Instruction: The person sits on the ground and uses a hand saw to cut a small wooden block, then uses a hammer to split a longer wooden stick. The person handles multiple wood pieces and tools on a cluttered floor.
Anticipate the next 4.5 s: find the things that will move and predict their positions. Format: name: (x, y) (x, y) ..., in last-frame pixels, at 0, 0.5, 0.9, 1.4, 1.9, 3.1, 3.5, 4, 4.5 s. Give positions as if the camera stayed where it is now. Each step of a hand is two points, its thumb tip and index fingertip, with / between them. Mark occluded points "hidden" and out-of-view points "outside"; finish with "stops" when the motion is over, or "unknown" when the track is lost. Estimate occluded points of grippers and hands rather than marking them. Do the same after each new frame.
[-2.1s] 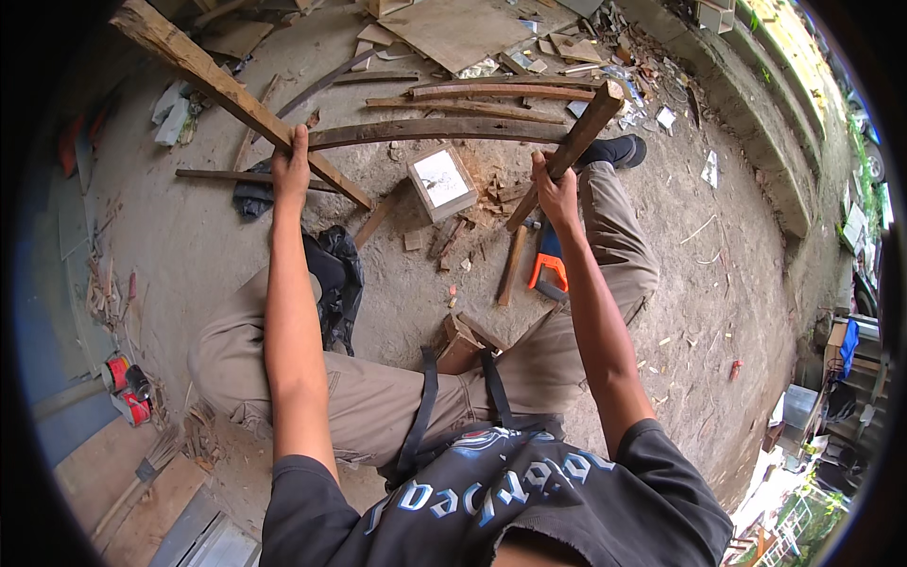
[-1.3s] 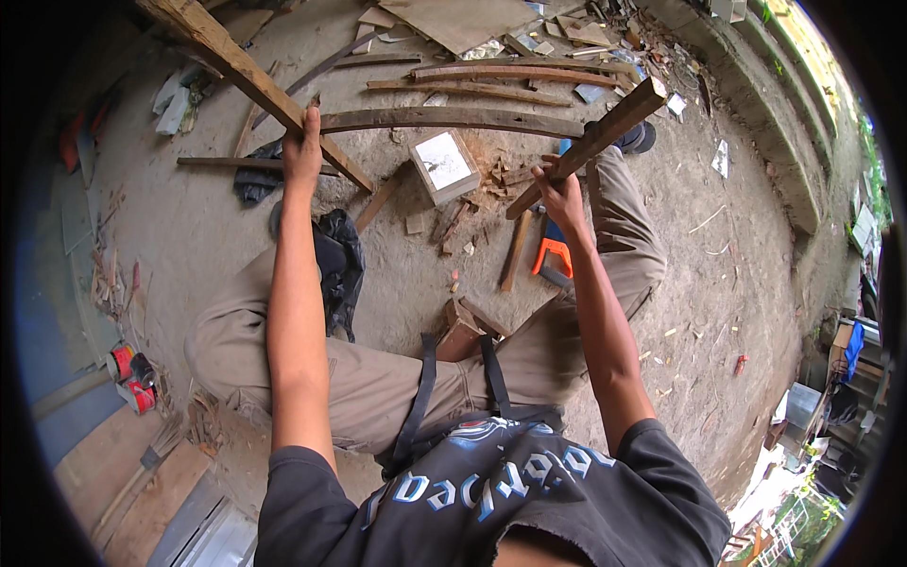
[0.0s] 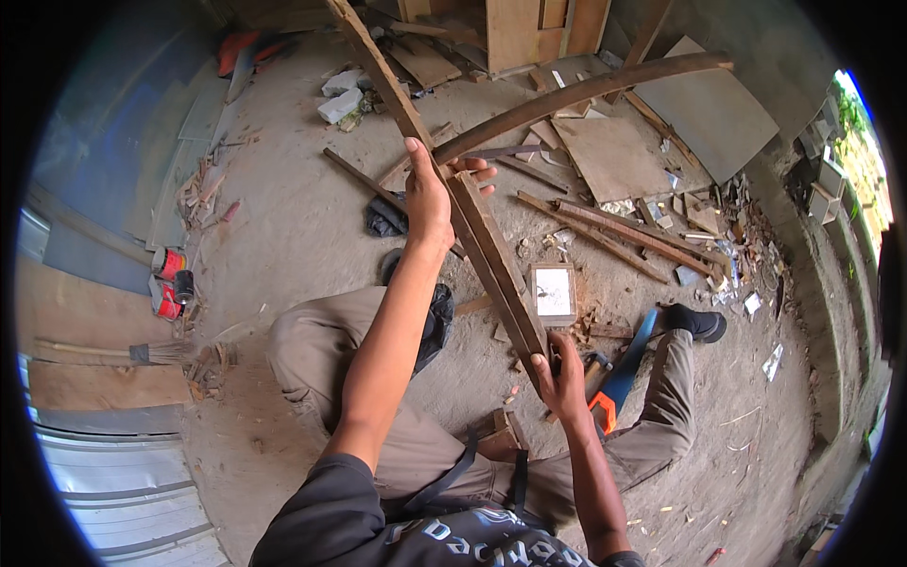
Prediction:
long wooden stick with curved crosspiece: (429, 157) (448, 159) (477, 173) (478, 165) (498, 172) (500, 195) (455, 204) (443, 255) (443, 255)
short square wooden stick: (507, 276) (524, 279) (535, 288) (530, 289) (537, 291) (534, 304) (540, 313) (547, 309) (555, 316)
left hand: (408, 140)/(466, 150) (426, 140)/(487, 156) (452, 154)/(508, 174) (506, 160)/(508, 161) (546, 183)/(524, 173) (542, 221)/(520, 199) (460, 190)/(465, 198) (508, 243)/(481, 211) (571, 271)/(569, 275)
right hand: (533, 356)/(549, 335) (541, 359)/(553, 335) (542, 356)/(556, 332) (537, 356)/(540, 341) (538, 360)/(539, 343) (535, 368)/(542, 347) (531, 357)/(541, 349) (541, 355)/(546, 350) (554, 392)/(571, 397)

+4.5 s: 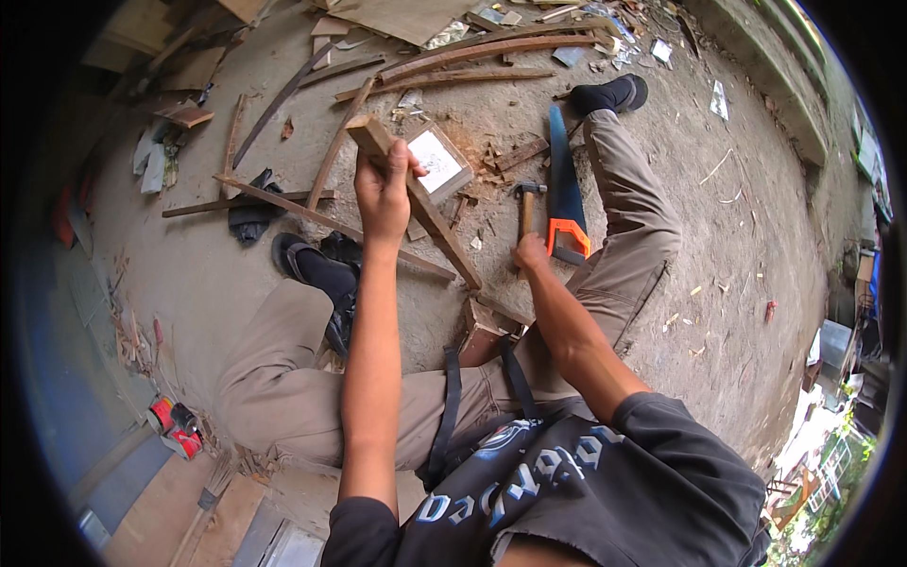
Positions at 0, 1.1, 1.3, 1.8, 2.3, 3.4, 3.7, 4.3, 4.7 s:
short square wooden stick: (421, 203) (443, 184) (441, 188) (454, 191) (439, 190) (442, 191) (447, 186) (431, 200) (442, 200)
claw hammer with wooden handle: (527, 220) (684, 38) (556, 132) (702, 47) (725, 16) (551, 164) (673, 40) (540, 93) (538, 111)
left hand: (400, 146)/(408, 148) (472, 146)/(466, 165) (466, 154)/(461, 171) (479, 163)/(475, 175) (465, 160)/(459, 177) (468, 162)/(461, 181) (473, 160)/(466, 177) (457, 167)/(453, 186) (467, 175)/(461, 192)
right hand: (511, 246)/(532, 240) (729, 179)/(666, 146) (641, 221)/(627, 235) (731, 210)/(688, 198) (736, 196)/(696, 185) (622, 280)/(622, 272) (671, 235)/(657, 233) (667, 162)/(643, 248) (649, 181)/(653, 250)

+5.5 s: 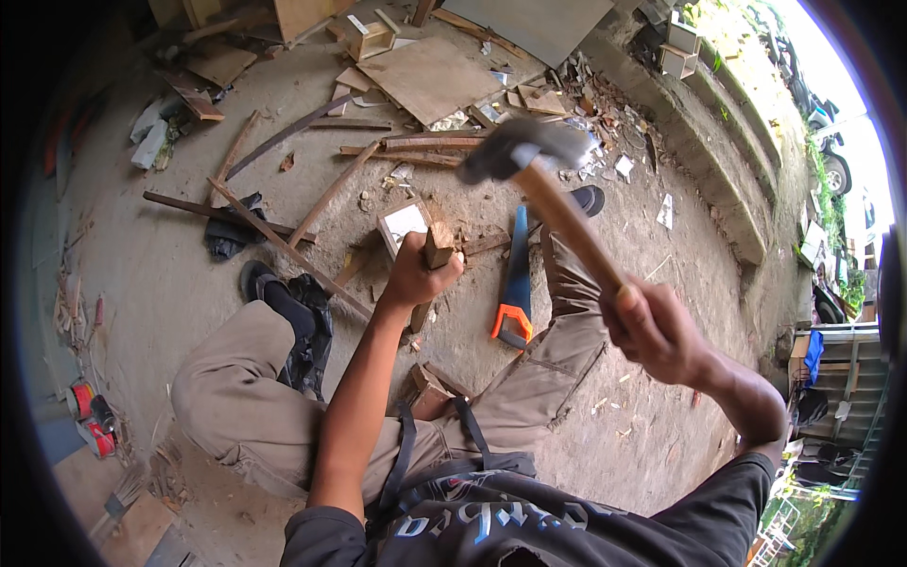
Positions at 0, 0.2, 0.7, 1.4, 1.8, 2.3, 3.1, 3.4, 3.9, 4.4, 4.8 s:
short square wooden stick: (432, 269) (435, 277) (443, 270) (453, 278) (457, 284) (449, 279) (437, 276) (435, 274) (424, 271) (399, 250) (421, 261)
claw hammer with wooden handle: (567, 220) (540, 277) (604, 203) (584, 245) (547, 279) (592, 225) (564, 226) (558, 225) (553, 217) (530, 234) (519, 241)
left hand: (459, 258)/(443, 267) (463, 265)/(453, 267) (470, 260)/(452, 270) (482, 271)/(463, 278) (484, 279)/(466, 283) (480, 274)/(460, 280) (464, 266)/(446, 274) (462, 262)/(443, 272) (457, 243)/(441, 235) (386, 230)/(410, 240) (420, 236)/(430, 249)
right hand: (626, 290)/(611, 325) (593, 322)/(600, 348) (648, 284)/(628, 335) (612, 326)/(612, 360) (605, 330)/(610, 362) (621, 306)/(607, 352) (622, 296)/(612, 349) (601, 299)/(606, 344) (593, 274)/(568, 312) (523, 278)/(507, 293) (512, 286)/(503, 299)

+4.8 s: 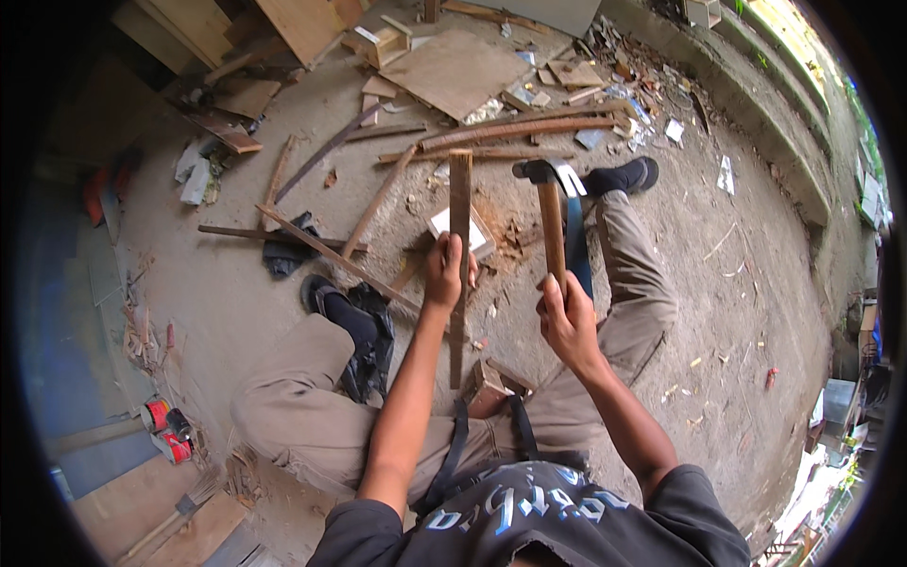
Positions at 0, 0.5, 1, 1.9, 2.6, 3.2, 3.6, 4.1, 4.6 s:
short square wooden stick: (459, 262) (447, 293) (452, 298) (458, 297) (453, 295) (451, 312) (456, 242) (481, 248) (480, 242)
claw hammer with wooden handle: (553, 231) (510, 265) (484, 263) (490, 245) (501, 236) (503, 245) (566, 218) (614, 280) (563, 280)
left hand: (453, 237)/(468, 248) (449, 285)/(450, 307) (452, 294)/(455, 309) (457, 294)/(455, 305) (450, 291)/(455, 314) (445, 286)/(460, 315) (485, 240)/(477, 243) (512, 217)/(502, 239) (502, 210)/(500, 231)
right hand: (549, 280)/(544, 294) (507, 291)/(511, 308) (491, 288)/(498, 301) (494, 271)/(503, 288) (499, 268)/(500, 291) (503, 268)/(499, 292) (573, 255)/(552, 279) (622, 358)/(611, 356) (600, 356)/(599, 347)

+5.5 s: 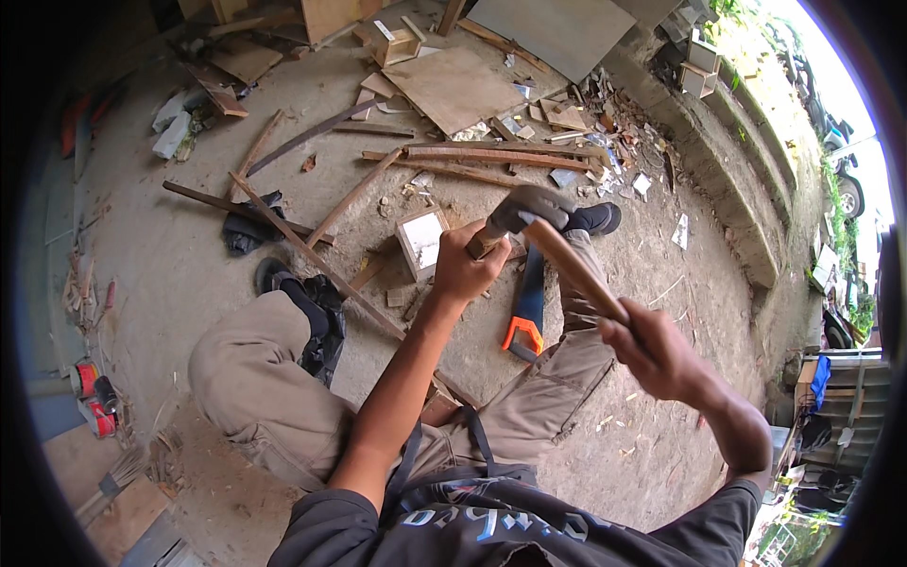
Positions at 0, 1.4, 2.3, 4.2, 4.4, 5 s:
long wooden stick with curved crosspiece: (305, 251) (305, 251) (305, 251) (304, 250) (313, 250) (278, 193)
short square wooden stick: (472, 255) (492, 255) (491, 254) (457, 259) (432, 257) (351, 254)
claw hammer with wooden handle: (570, 266) (678, 264) (597, 272) (437, 304) stops
left hand: (501, 235)/(499, 244) (521, 245)/(516, 245) (519, 244)/(510, 256) (358, 290)/(345, 298) (362, 282)/(358, 295) (319, 244)/(331, 242)
right hand: (608, 322)/(613, 332) (664, 350)/(645, 351) (621, 324)/(631, 355) (428, 283)/(434, 272) (414, 296)/(420, 279) (389, 297)/(399, 286)

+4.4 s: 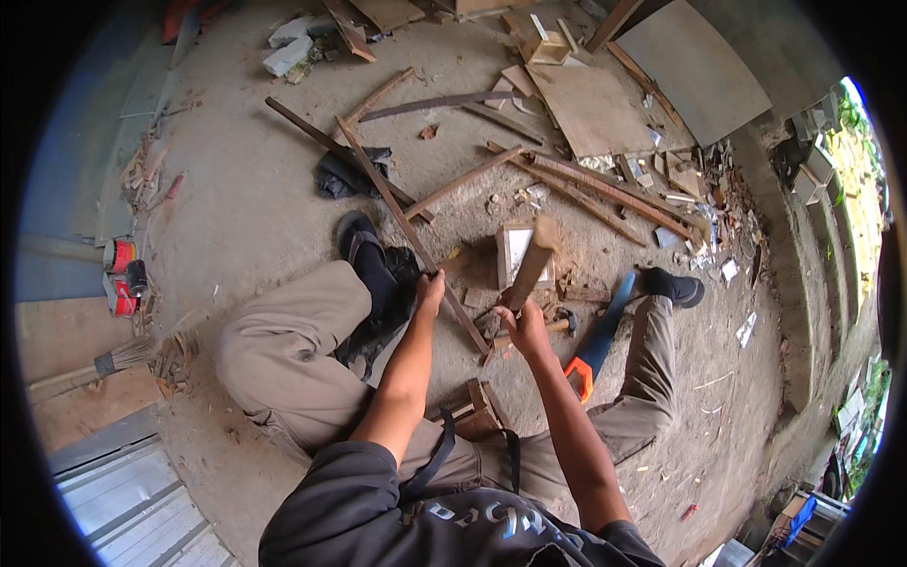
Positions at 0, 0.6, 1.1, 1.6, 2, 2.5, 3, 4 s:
long wooden stick with curved crosspiece: (402, 220) (392, 154) (418, 91) (448, 67) (465, 57) (482, 20) (401, 57) (432, 144)
short square wooden stick: (529, 275) (454, 246) (488, 233) (503, 230) (513, 231) (532, 214) (493, 248) (491, 302)
left hand: (442, 269)/(432, 279) (420, 221)/(431, 222) (455, 198)/(469, 202) (476, 203)/(496, 203) (486, 205)/(506, 205) (542, 201)/(533, 200) (502, 207)/(499, 213) (490, 218)/(486, 226)
right hand: (498, 307)/(509, 292) (477, 302)/(490, 294) (508, 304)/(525, 286) (518, 311)/(530, 290) (525, 311)/(535, 290) (539, 302)/(550, 272) (497, 332)/(502, 303) (518, 296)/(475, 326)

